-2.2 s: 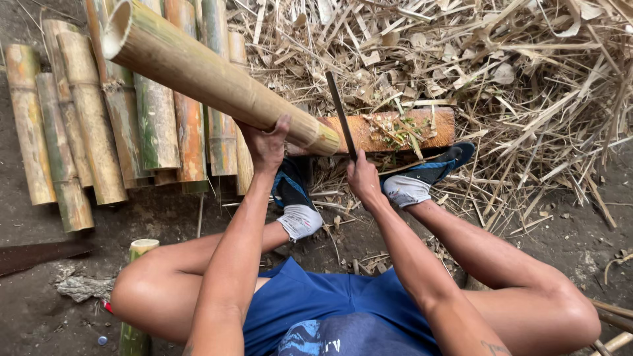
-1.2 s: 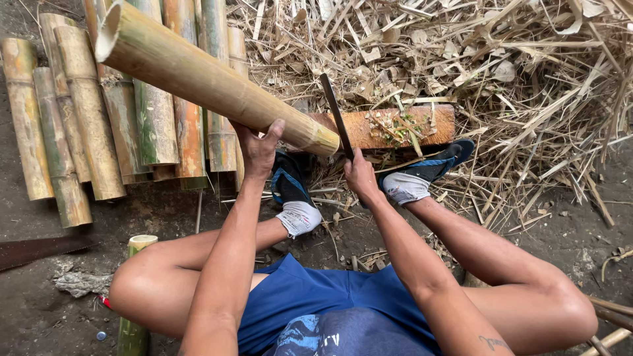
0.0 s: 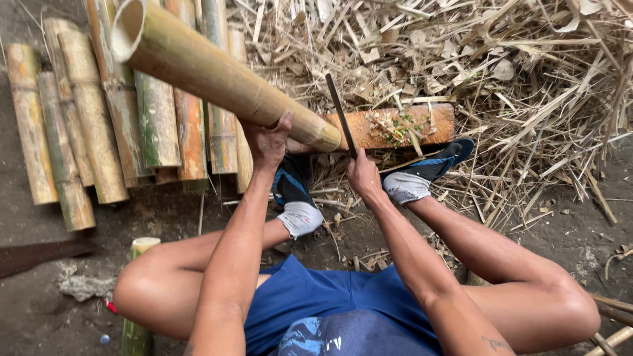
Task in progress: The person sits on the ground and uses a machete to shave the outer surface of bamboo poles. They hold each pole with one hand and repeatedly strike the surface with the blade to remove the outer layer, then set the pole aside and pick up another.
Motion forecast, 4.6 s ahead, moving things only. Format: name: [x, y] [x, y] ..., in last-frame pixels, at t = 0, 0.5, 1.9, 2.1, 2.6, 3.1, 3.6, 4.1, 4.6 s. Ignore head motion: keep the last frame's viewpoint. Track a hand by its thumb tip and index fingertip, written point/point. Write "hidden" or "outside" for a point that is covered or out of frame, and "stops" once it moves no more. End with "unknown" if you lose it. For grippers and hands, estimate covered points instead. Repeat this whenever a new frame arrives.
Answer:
dark machete: [345, 131] [341, 127] [348, 111] [352, 104] [346, 104] [345, 111] [350, 127] [338, 118] [343, 115]
left hand: [290, 117]/[239, 96] [285, 117]/[237, 98] [288, 114]/[229, 99] [290, 114]/[231, 100] [283, 116]/[238, 91] [291, 116]/[253, 91] [288, 110]/[235, 90] stops
right hand: [352, 157]/[355, 154] [351, 157]/[353, 150] [354, 150]/[357, 149] [352, 142]/[356, 140] [351, 144]/[356, 144] [351, 147]/[353, 146] [355, 158]/[359, 154] [347, 147]/[349, 148] [352, 151]/[352, 150]

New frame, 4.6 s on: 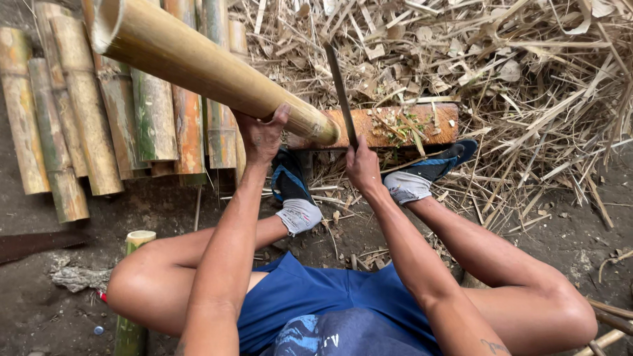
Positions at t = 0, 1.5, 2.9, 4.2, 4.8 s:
shaved tan bamboo pole: [216, 76] [225, 76] [246, 141] [278, 97] [237, 72]
dark machete: [346, 113] [340, 104] [353, 150] [363, 158] [364, 110]
left hand: [287, 112]/[237, 86] [293, 118]/[263, 91] [256, 138]/[249, 140] [320, 130]/[286, 85] [299, 97]/[246, 83]
right hand: [354, 149]/[354, 149] [351, 141]/[353, 143] [353, 174]/[356, 175] [358, 178]/[363, 178] [366, 148]/[369, 149]

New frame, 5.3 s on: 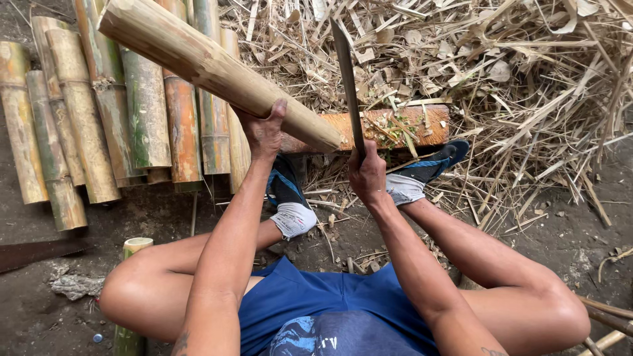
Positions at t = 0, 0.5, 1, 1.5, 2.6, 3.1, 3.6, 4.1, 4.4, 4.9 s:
shaved tan bamboo pole: [222, 75] [218, 77] [220, 79] [220, 78] [225, 75] [222, 75] [219, 79] [214, 75] [214, 79] [211, 84]
dark machete: [352, 107] [347, 107] [351, 109] [338, 117] [340, 104] [346, 103] [349, 108] [345, 130] [346, 110] [338, 113]
left hand: [283, 103]/[234, 85] [284, 104]/[230, 88] [287, 109]/[238, 90] [290, 115]/[251, 93] [292, 106]/[235, 88] [288, 112]/[251, 88] [285, 112]/[247, 89] [286, 110]/[241, 89] [288, 115]/[247, 96] [286, 115]/[236, 99]
right hand: [354, 147]/[358, 144] [351, 148]/[356, 147] [354, 150]/[358, 151] [349, 156]/[353, 151] [347, 145]/[351, 145] [352, 146]/[356, 146] [353, 151]/[357, 149] [350, 159]/[354, 156] [347, 147]/[351, 148] [344, 149]/[346, 149]

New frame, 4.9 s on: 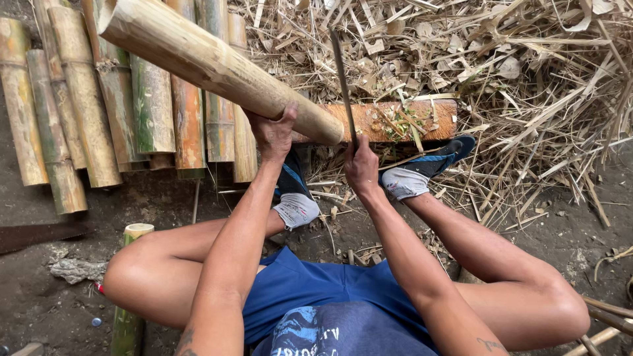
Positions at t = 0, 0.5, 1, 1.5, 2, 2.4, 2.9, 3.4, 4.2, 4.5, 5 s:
shaved tan bamboo pole: [223, 71] [227, 62] [225, 68] [228, 74] [235, 63] [232, 69] [231, 66] [232, 66] [221, 64] stops
dark machete: [347, 107] [351, 107] [341, 118] [353, 116] [346, 118] [348, 123] [351, 110] [348, 125] [344, 114] [351, 101] [348, 95]
left hand: [297, 106]/[247, 88] [300, 108]/[268, 85] [301, 112]/[275, 91] [290, 103]/[237, 84] [303, 102]/[248, 83] [294, 102]/[241, 84] [295, 104]/[245, 81] [300, 106]/[256, 80] [289, 95]/[230, 80] [292, 97]/[236, 78] [292, 99]/[236, 78]
right hand: [352, 143]/[353, 143] [353, 145]/[358, 144] [350, 150]/[355, 146] [358, 156]/[360, 152] [357, 150]/[358, 149] [358, 152]/[360, 150] [358, 145]/[359, 148] [358, 152]/[361, 151] [351, 146]/[352, 146] [351, 143]/[355, 143] [350, 135]/[351, 138]

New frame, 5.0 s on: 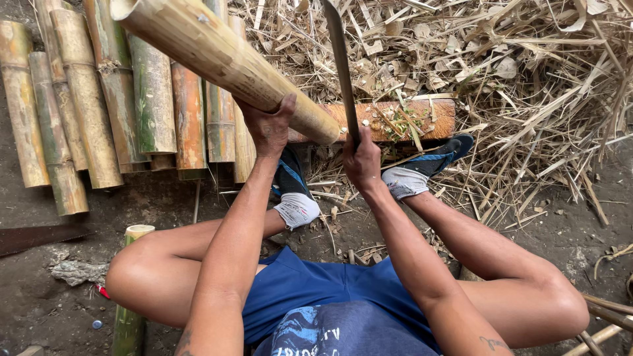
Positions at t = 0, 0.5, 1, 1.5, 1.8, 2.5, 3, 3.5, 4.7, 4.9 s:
shaved tan bamboo pole: [226, 61] [218, 67] [217, 68] [223, 73] [227, 67] [232, 73] [230, 70] [228, 75] [221, 65] [221, 63]
dark machete: [347, 95] [350, 96] [347, 104] [348, 125] [361, 101] [354, 122] [350, 122] [347, 128] [344, 121] [349, 102]
right hand: [350, 135]/[351, 137] [353, 137]/[356, 138] [351, 141]/[351, 142] [352, 159]/[357, 155] [360, 146]/[366, 145] [358, 148]/[361, 142] [359, 154]/[360, 150] [354, 158]/[358, 153] [350, 149]/[352, 146] [356, 145]/[359, 144]

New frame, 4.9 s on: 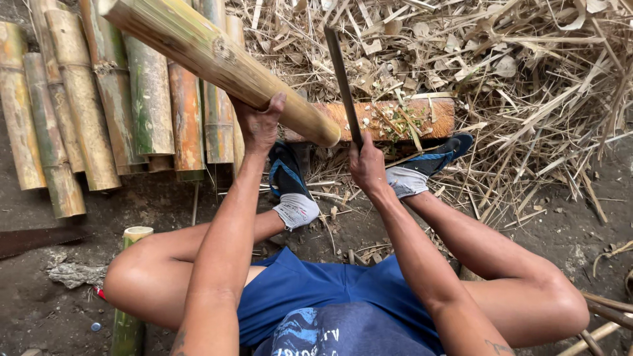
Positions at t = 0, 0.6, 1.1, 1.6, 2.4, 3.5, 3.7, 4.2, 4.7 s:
shaved tan bamboo pole: [221, 63] [220, 68] [224, 73] [225, 73] [224, 67] [226, 71] [232, 69] [223, 81] [227, 72]
dark machete: [349, 103] [351, 108] [348, 127] [348, 120] [352, 101] [341, 116] [341, 107] [350, 128] [354, 96]
left hand: [283, 99]/[236, 77] [285, 102]/[253, 84] [288, 101]/[241, 79] [289, 100]/[235, 81] [290, 101]/[255, 80] [296, 107]/[271, 88] [294, 107]/[264, 85] [285, 111]/[236, 86] [291, 101]/[243, 79]
right hand: [356, 145]/[359, 145] [354, 147]/[358, 147] [354, 159]/[358, 156] [354, 150]/[358, 147] [355, 140]/[358, 142] [354, 146]/[355, 146] [353, 143]/[356, 142] [355, 157]/[360, 154] [356, 138]/[358, 140]

